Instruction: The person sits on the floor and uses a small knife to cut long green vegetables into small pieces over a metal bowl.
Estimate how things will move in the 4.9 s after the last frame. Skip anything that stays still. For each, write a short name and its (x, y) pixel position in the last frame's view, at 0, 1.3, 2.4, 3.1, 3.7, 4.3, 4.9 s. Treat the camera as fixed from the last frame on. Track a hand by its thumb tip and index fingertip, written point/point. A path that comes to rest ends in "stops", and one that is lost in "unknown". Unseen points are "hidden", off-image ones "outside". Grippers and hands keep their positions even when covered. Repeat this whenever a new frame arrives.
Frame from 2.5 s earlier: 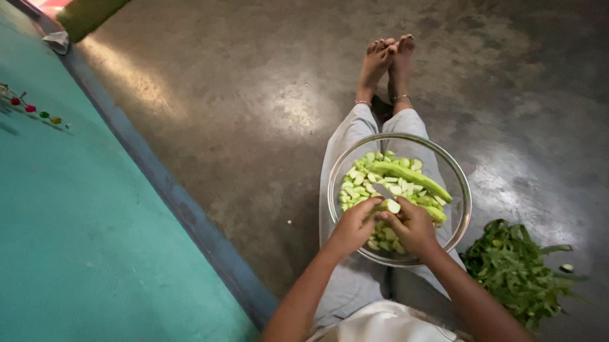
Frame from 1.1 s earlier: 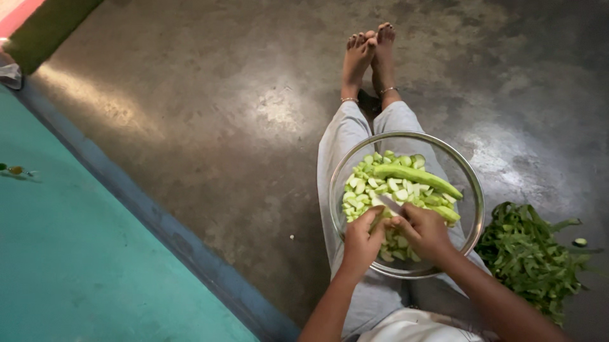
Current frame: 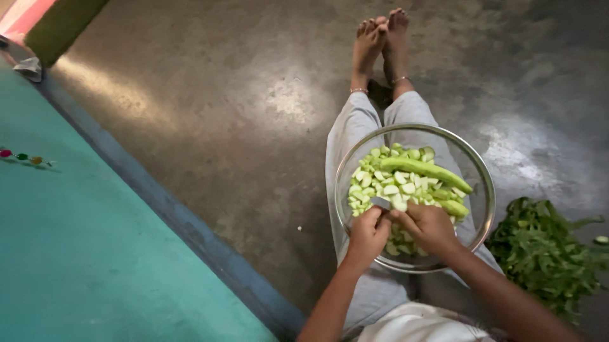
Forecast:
small knife with pink handle: (383, 204) (389, 205) (387, 202) (383, 206) (411, 148) (405, 184) (406, 171)
long peeled green gourd: (428, 169) (428, 169) (428, 169) (428, 169) (413, 163) (384, 176) (393, 217)
left hand: (392, 214)/(392, 209) (390, 212)/(391, 209) (389, 213)/(393, 211) (384, 216)/(390, 214) (370, 205)/(368, 187) (388, 199)/(379, 176) (406, 225)/(409, 198)
right hand: (394, 214)/(403, 219) (391, 215)/(406, 220) (391, 213)/(405, 217) (388, 218)/(404, 220) (415, 168)/(426, 163) (391, 201)/(399, 185) (407, 212)/(421, 183)

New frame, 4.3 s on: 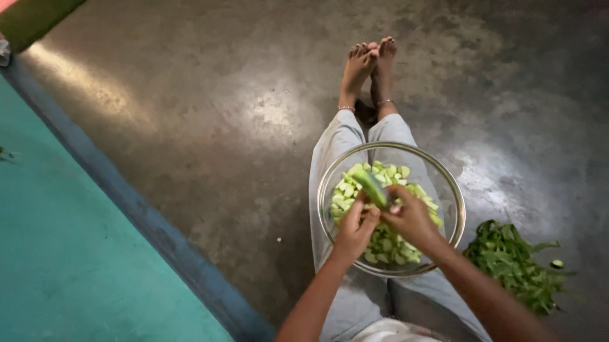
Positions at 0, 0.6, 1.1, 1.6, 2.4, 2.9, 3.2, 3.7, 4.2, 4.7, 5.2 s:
small knife with pink handle: (392, 197) (393, 184) (395, 187) (377, 194) (381, 174) (370, 182) (360, 193) (347, 204) (345, 220) (346, 222) (419, 200)
long peeled green gourd: (372, 188) (380, 228) (379, 228) (375, 225) (383, 195) (377, 194) (375, 188) (360, 191) (351, 189) (345, 187) (385, 193)
left hand: (375, 210)/(367, 188) (392, 236)/(395, 210) (391, 234)/(397, 213) (386, 225)/(390, 217) (380, 217)/(384, 199) (370, 209)/(377, 199) (347, 198)/(369, 204) (319, 199)/(361, 186) (310, 201)/(355, 182) (313, 199)/(342, 178) (381, 210)/(377, 181)
right hand: (378, 213)/(386, 197) (394, 224)/(406, 197) (395, 226)/(408, 199) (386, 218)/(404, 206) (396, 187)/(401, 191) (379, 201)/(392, 198) (370, 209)/(381, 208) (360, 219)/(369, 217) (353, 241)/(370, 229) (353, 236)/(372, 229) (404, 198)/(405, 191)

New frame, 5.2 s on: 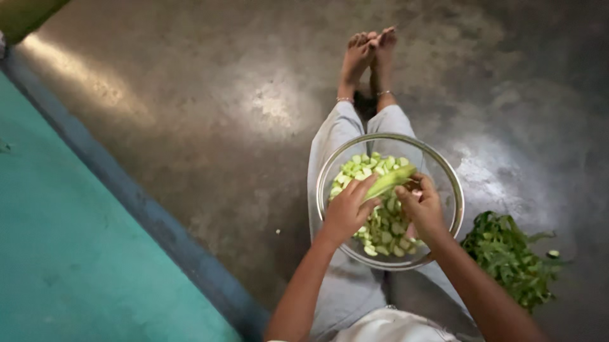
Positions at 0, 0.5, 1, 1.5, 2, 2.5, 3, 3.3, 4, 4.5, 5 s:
small knife with pink handle: (415, 193) (419, 210) (436, 169) (402, 178) (389, 193) (388, 189) (384, 189) (385, 195) (382, 194) (386, 189) (384, 189)
long peeled green gourd: (381, 185) (391, 193) (397, 192) (379, 201) (371, 208) (369, 209) (367, 211) (366, 210) (369, 211) stops
left hand: (376, 202)/(373, 173) (372, 193)/(366, 168) (395, 199)/(398, 185) (379, 204)/(382, 195) (380, 213)/(382, 201) (380, 216)/(380, 201) (379, 218)/(380, 203) (379, 216)/(378, 201) (381, 216)/(381, 204) (384, 217)/(388, 201) (383, 215)/(387, 201)
right hand: (400, 190)/(401, 184) (409, 192)/(409, 182) (429, 178)/(421, 177) (404, 190)/(406, 197) (396, 200)/(400, 214) (393, 205)/(396, 214) (391, 206)/(396, 215) (391, 206)/(397, 216) (387, 211)/(393, 215) (389, 209)/(400, 210) (389, 208)/(401, 210)

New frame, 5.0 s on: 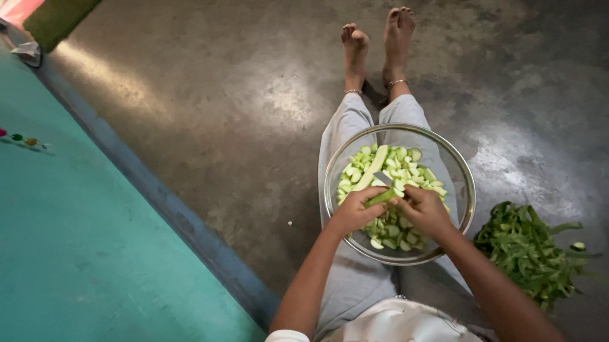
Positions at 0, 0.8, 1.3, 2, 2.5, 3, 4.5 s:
small knife with pink handle: (387, 181) (386, 192) (383, 193) (395, 180) (410, 178) (393, 179) (397, 182)
long peeled green gourd: (375, 200) (374, 200) (373, 203) (378, 201) (388, 199) (379, 199) (380, 200)

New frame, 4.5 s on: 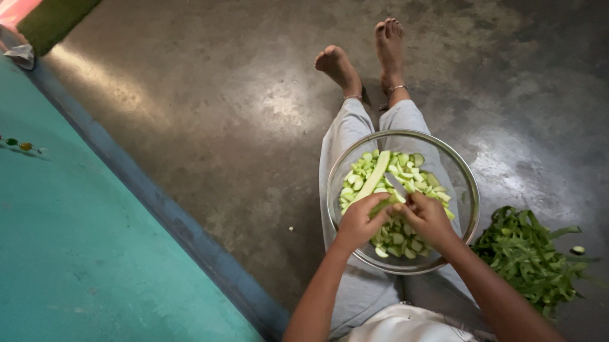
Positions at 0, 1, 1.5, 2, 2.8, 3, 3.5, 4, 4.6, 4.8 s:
small knife with pink handle: (399, 187) (384, 197) (384, 197) (382, 200) (385, 193) (385, 191) (384, 189) (386, 187) (384, 192) (384, 204)
left hand: (387, 209)/(386, 194) (385, 209)/(387, 200) (386, 209)/(383, 200) (383, 207)/(384, 200) (383, 211)/(384, 201) (384, 210)/(385, 200) (381, 207)/(386, 199) (381, 207)/(386, 201) (380, 208)/(387, 204) (380, 210)/(385, 209)
right hand: (397, 204)/(405, 210) (393, 209)/(398, 214) (391, 208)/(404, 214) (390, 210)/(402, 213) (388, 210)/(401, 211) (388, 209)/(402, 207) (389, 208)/(403, 207) (387, 209)/(402, 207) stops

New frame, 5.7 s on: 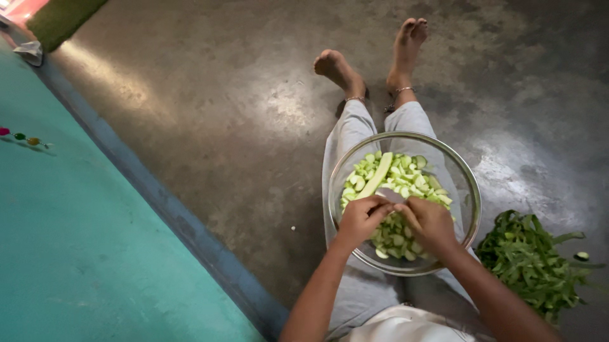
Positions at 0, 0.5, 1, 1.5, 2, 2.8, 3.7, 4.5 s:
small knife with pink handle: (394, 198) (388, 201) (389, 201) (390, 196) (389, 201) (430, 184) (416, 164) (404, 185)
long green gourd half: (377, 178) (377, 178) (377, 178) (377, 178) (377, 178) (380, 174) (383, 202) (378, 205)
left hand: (386, 208)/(388, 204) (384, 206)/(387, 201) (387, 209)/(393, 207) (387, 210)/(393, 205) (387, 210)/(386, 204) (373, 187)/(371, 171) (389, 186)/(394, 176) (388, 205)/(393, 194)
right hand: (395, 208)/(407, 211) (393, 210)/(404, 214) (393, 211)/(402, 215) (391, 211)/(408, 211) (395, 213)/(406, 217) (422, 201)/(422, 194) (421, 180)/(414, 180) (405, 200)/(408, 207)

